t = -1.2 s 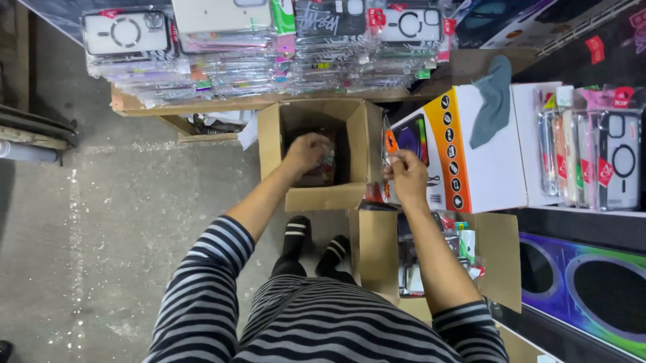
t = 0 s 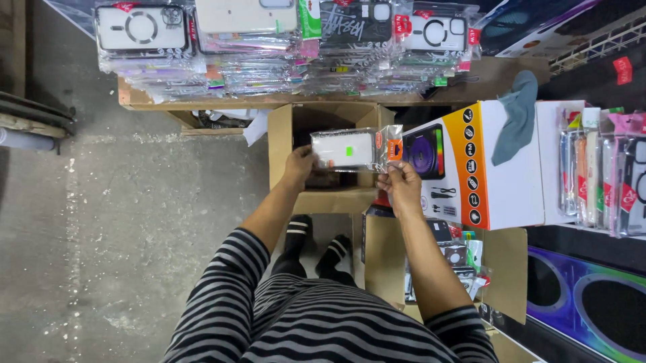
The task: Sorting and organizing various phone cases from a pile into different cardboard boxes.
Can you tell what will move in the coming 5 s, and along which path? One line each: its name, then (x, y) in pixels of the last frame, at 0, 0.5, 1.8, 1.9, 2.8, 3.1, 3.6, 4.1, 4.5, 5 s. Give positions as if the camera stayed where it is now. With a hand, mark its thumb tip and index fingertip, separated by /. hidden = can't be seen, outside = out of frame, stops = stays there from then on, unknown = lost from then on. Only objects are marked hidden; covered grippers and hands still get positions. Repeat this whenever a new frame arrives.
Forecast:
clear phone case with orange header: (353, 149) (338, 153) (373, 162) (373, 162) hidden hidden hidden hidden hidden hidden
black-rimmed magnetic ring phone case: (632, 179) (632, 179) (509, 185) (472, 178) (321, 149) (322, 145) (322, 145) (322, 145) (322, 145) hidden
purple phone case with pink header: hidden hidden (642, 167) (642, 167) (642, 167) (642, 167) (642, 167) outside (514, 191) (371, 163)
left hand: (315, 157)/(312, 149) (342, 150)/(337, 137) (498, 192)/(499, 178) (456, 183)/(460, 170) (317, 137)/(314, 120) (392, 145)/(396, 132) (579, 195)/(581, 185) (601, 185)/(591, 180) (467, 184)/(467, 169) (326, 147)/(320, 134)
right hand: (393, 167)/(390, 163) (400, 184)/(402, 166) (618, 192)/(640, 173) (558, 187)/(564, 171) (382, 169)/(394, 155) (451, 172)/(456, 156) (610, 208)/(634, 199) (640, 221)/outside (581, 183)/(590, 166) (420, 169)/(424, 160)

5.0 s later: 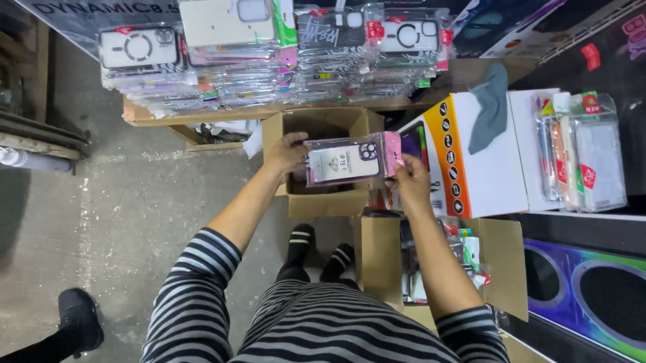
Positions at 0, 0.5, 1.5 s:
purple phone case with pink header: (350, 160) (320, 159) (352, 155)
left hand: (309, 148)/(305, 137) (322, 141)/(318, 127) (577, 173)/(570, 168)
right hand: (398, 164)/(402, 156) (377, 183)/(386, 169) (587, 196)/(602, 180)

